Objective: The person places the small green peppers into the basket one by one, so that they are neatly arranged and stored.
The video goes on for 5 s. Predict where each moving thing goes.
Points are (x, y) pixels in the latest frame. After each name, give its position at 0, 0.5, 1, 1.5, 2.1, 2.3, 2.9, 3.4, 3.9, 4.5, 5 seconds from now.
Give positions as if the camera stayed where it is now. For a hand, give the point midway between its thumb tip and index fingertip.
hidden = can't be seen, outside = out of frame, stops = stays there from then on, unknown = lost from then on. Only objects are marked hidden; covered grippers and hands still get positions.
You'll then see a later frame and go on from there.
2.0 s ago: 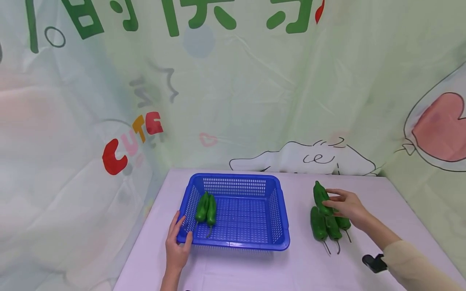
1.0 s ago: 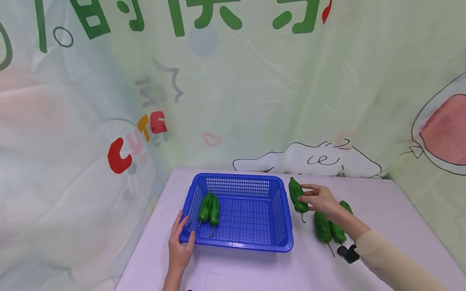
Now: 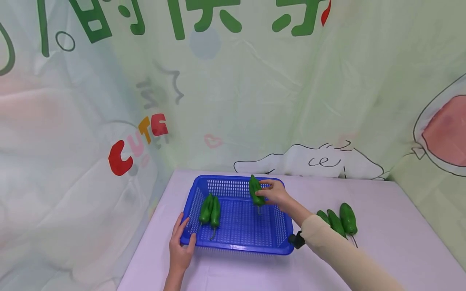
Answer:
tapered green pepper: (256, 191) (236, 195) (223, 201) (223, 205) (225, 209) stops
right hand: (268, 188) (247, 192) (235, 199) (234, 203) (236, 203) (239, 194) (256, 181) (283, 176) (317, 179) (360, 189) (371, 201)

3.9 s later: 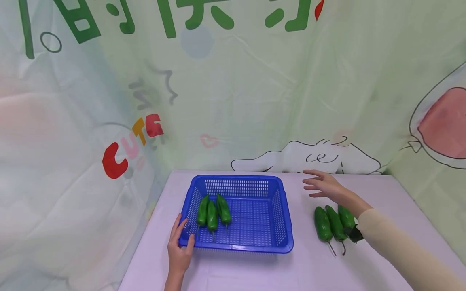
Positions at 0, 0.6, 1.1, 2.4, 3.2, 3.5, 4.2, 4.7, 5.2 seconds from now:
short plump green pepper: (346, 217) (346, 217) (346, 217) (346, 214) (355, 205) (348, 198) (316, 192) (288, 185) (265, 185)
right hand: (315, 176) (358, 184) (369, 196) (354, 207) (364, 196) (358, 191) (329, 183) (299, 176) (276, 177)

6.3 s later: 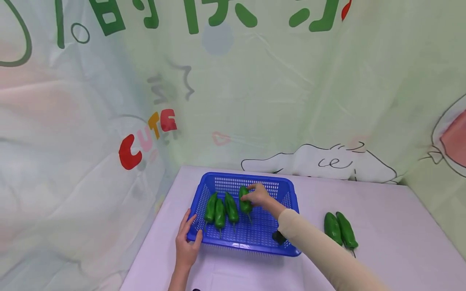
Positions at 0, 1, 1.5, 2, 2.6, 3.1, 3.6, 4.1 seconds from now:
short plump green pepper: (245, 200) (243, 211) stops
right hand: (256, 195) (254, 203) (252, 196) (264, 189) (304, 184) (342, 191) (358, 203) (356, 206)

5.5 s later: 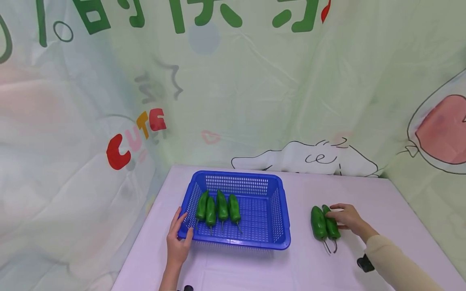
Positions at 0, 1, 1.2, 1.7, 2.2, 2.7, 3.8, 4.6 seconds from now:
slender green pepper with curved stem: (331, 222) (332, 213) (329, 207) (321, 198) (305, 191) (281, 185) (246, 196) (241, 209)
right hand: (340, 211) (342, 200) (340, 195) (332, 186) (316, 178) (292, 171) (254, 183) (250, 196)

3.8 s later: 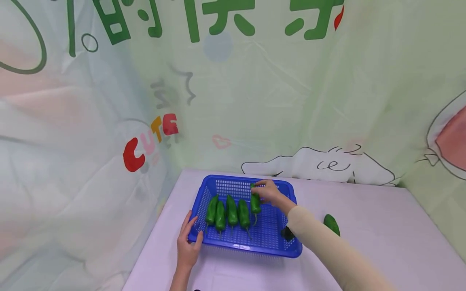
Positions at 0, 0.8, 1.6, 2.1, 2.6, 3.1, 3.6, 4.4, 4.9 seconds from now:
slender green pepper with curved stem: (256, 200) (251, 214) stops
right hand: (264, 188) (260, 201) (263, 197) (271, 189) (289, 185) (320, 186) (342, 198) (336, 214) (336, 212)

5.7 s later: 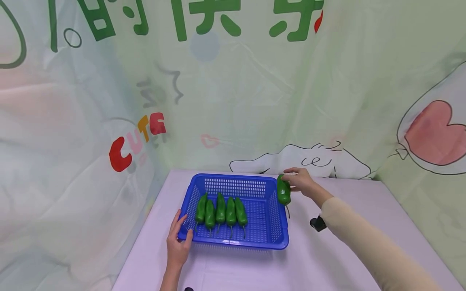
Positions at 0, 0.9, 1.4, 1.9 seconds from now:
thick green pepper with straight stem: (283, 190) (247, 190) (246, 197) hidden
right hand: (293, 175) (259, 178) (258, 186) unknown

